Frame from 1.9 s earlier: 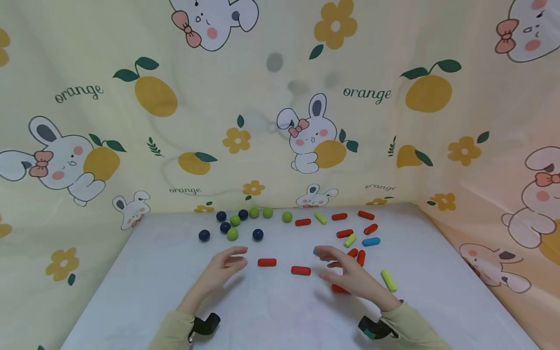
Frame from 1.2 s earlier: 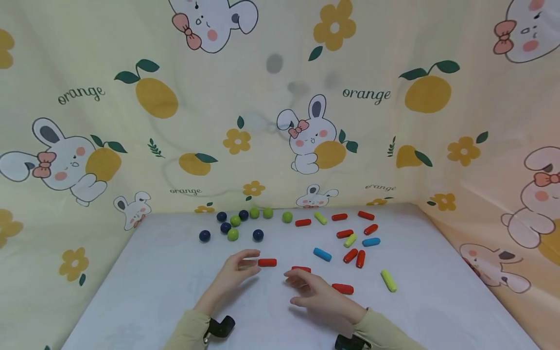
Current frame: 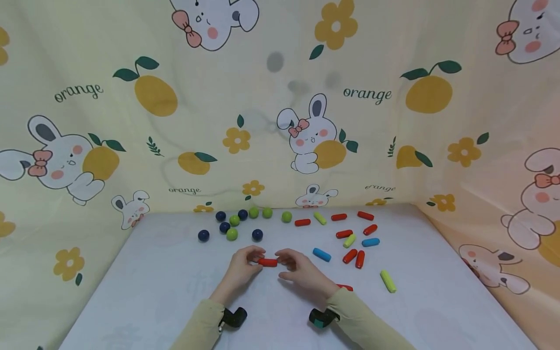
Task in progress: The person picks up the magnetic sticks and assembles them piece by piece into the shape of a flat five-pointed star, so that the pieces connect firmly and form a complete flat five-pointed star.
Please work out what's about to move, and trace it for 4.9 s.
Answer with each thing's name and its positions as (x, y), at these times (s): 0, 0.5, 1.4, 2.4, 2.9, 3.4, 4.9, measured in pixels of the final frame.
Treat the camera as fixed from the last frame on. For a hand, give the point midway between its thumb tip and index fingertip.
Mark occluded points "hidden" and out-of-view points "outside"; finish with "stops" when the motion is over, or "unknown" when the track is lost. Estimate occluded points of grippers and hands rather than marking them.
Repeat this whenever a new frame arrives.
red magnetic stick: (268, 262) (269, 264) (282, 287) stops
dark blue magnetic ball: (257, 234) (257, 234) (257, 234) (257, 234) (257, 234) (257, 235) (260, 277)
left hand: (269, 259) (269, 260) (283, 286) (280, 281) (259, 241) (264, 233) (270, 275)
right hand: (282, 263) (279, 263) (290, 285) stops

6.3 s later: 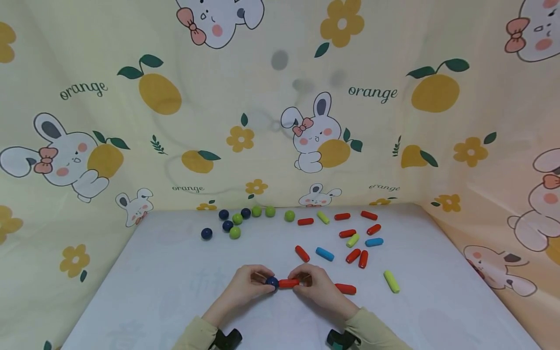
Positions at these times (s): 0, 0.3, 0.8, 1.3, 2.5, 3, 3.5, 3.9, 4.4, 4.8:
red magnetic stick: (346, 289) (346, 289) (346, 289) (346, 289) (335, 280) (303, 267) (286, 273) (282, 273) (281, 271) (276, 271)
right hand: (296, 280) (296, 281) (308, 255) (325, 258) (336, 279) (305, 266) (289, 271) (285, 271) (290, 267) (293, 278)

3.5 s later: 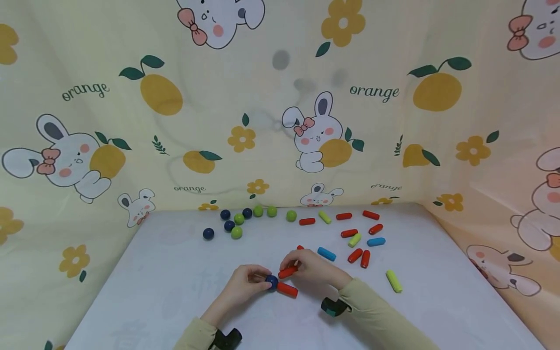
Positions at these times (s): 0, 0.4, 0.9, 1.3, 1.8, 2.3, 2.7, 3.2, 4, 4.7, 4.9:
red magnetic stick: (287, 290) (287, 289) (289, 285) (287, 282) (289, 275) stops
red magnetic stick: (288, 272) (284, 272) (283, 271) (278, 271) (273, 274) (280, 284) (282, 286) stops
dark blue magnetic ball: (271, 282) (272, 282) (272, 282) (273, 285) (284, 289) (291, 290) (295, 289) (297, 288) (300, 286) stops
left hand: (277, 278) (277, 278) (278, 279) (279, 277) (285, 283) (289, 284) (291, 286) (279, 274) (246, 229) (247, 232) (250, 236)
right hand: (291, 271) (287, 270) (292, 267) (295, 278) (296, 268) (299, 279) (299, 284) (301, 285) (305, 284) stops

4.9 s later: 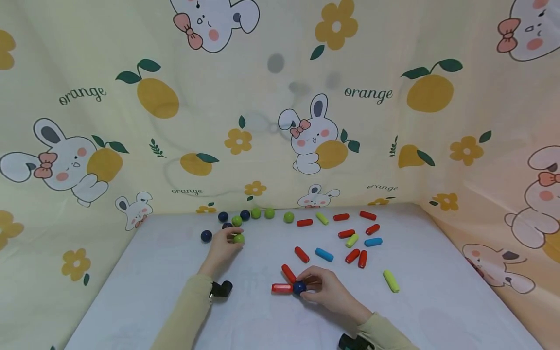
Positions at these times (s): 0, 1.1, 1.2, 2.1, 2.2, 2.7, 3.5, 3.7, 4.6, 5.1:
green magnetic ball: (239, 239) (272, 259) (274, 260) (278, 262) stops
dark blue magnetic ball: (206, 236) (206, 236) (206, 236) (206, 236) (206, 236) (206, 236) (207, 236) (207, 236) (240, 263) (260, 283)
left hand: (247, 238) (280, 256) (281, 257) (277, 251) (274, 249) (223, 224) (210, 225) (215, 232) (248, 260) (268, 279)

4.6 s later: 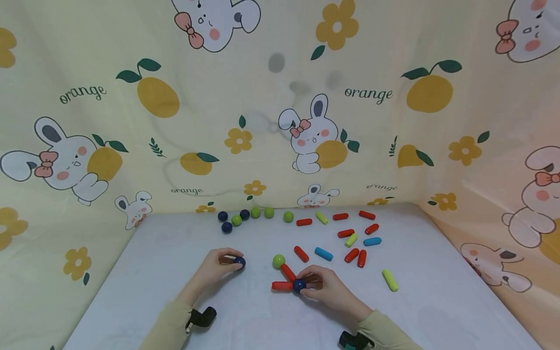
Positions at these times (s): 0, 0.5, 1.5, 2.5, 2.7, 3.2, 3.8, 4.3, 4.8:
red magnetic stick: (289, 273) (289, 273) (287, 277) (284, 295) (280, 298) stops
red magnetic stick: (301, 254) (301, 254) (301, 254) (301, 254) (301, 254) (301, 253) (300, 255) (295, 259) (288, 263)
red magnetic stick: (282, 286) (282, 286) (277, 287) (270, 287) stops
dark blue magnetic ball: (299, 285) (299, 285) (293, 294) (267, 304) (262, 304) stops
green magnetic ball: (279, 262) (279, 261) (284, 263) (298, 286) (297, 292) stops
dark blue magnetic ball: (240, 262) (260, 282) (261, 281) (273, 269) stops
left hand: (248, 259) (268, 278) (268, 276) (279, 266) stops
right hand: (304, 283) (304, 282) (292, 256) (298, 280) (300, 279) (307, 253) (301, 254) (297, 258) (289, 263)

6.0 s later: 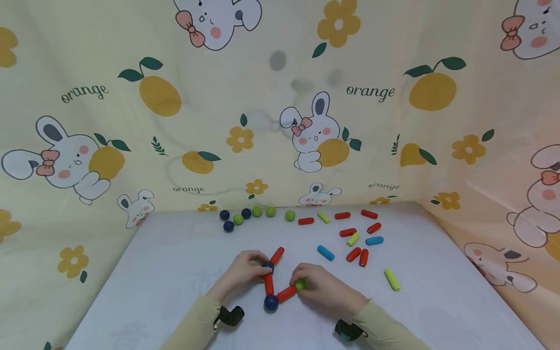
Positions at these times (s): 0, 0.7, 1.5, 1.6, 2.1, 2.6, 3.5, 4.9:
red magnetic stick: (287, 294) (306, 284) (307, 278) (307, 280) (310, 271) (310, 272) (310, 271) hidden
red magnetic stick: (277, 257) (265, 267) (263, 272) stops
red magnetic stick: (270, 285) (282, 292) (286, 291) (286, 291) hidden hidden hidden (285, 292)
dark blue magnetic ball: (271, 303) (298, 300) (303, 293) (303, 293) hidden hidden hidden (302, 295)
green magnetic ball: (301, 284) (314, 270) (313, 264) stops
dark blue magnetic ball: (268, 267) (267, 283) (269, 288) stops
dark blue magnetic ball: (228, 226) (228, 226) (228, 226) (228, 226) (228, 226) (228, 226) (228, 226) (247, 243)
left hand: (276, 266) (274, 276) (268, 264) (267, 263) (266, 262) (266, 262) (227, 215) (254, 239)
right hand: (298, 289) (313, 275) (307, 263) (300, 266) (275, 279) stops

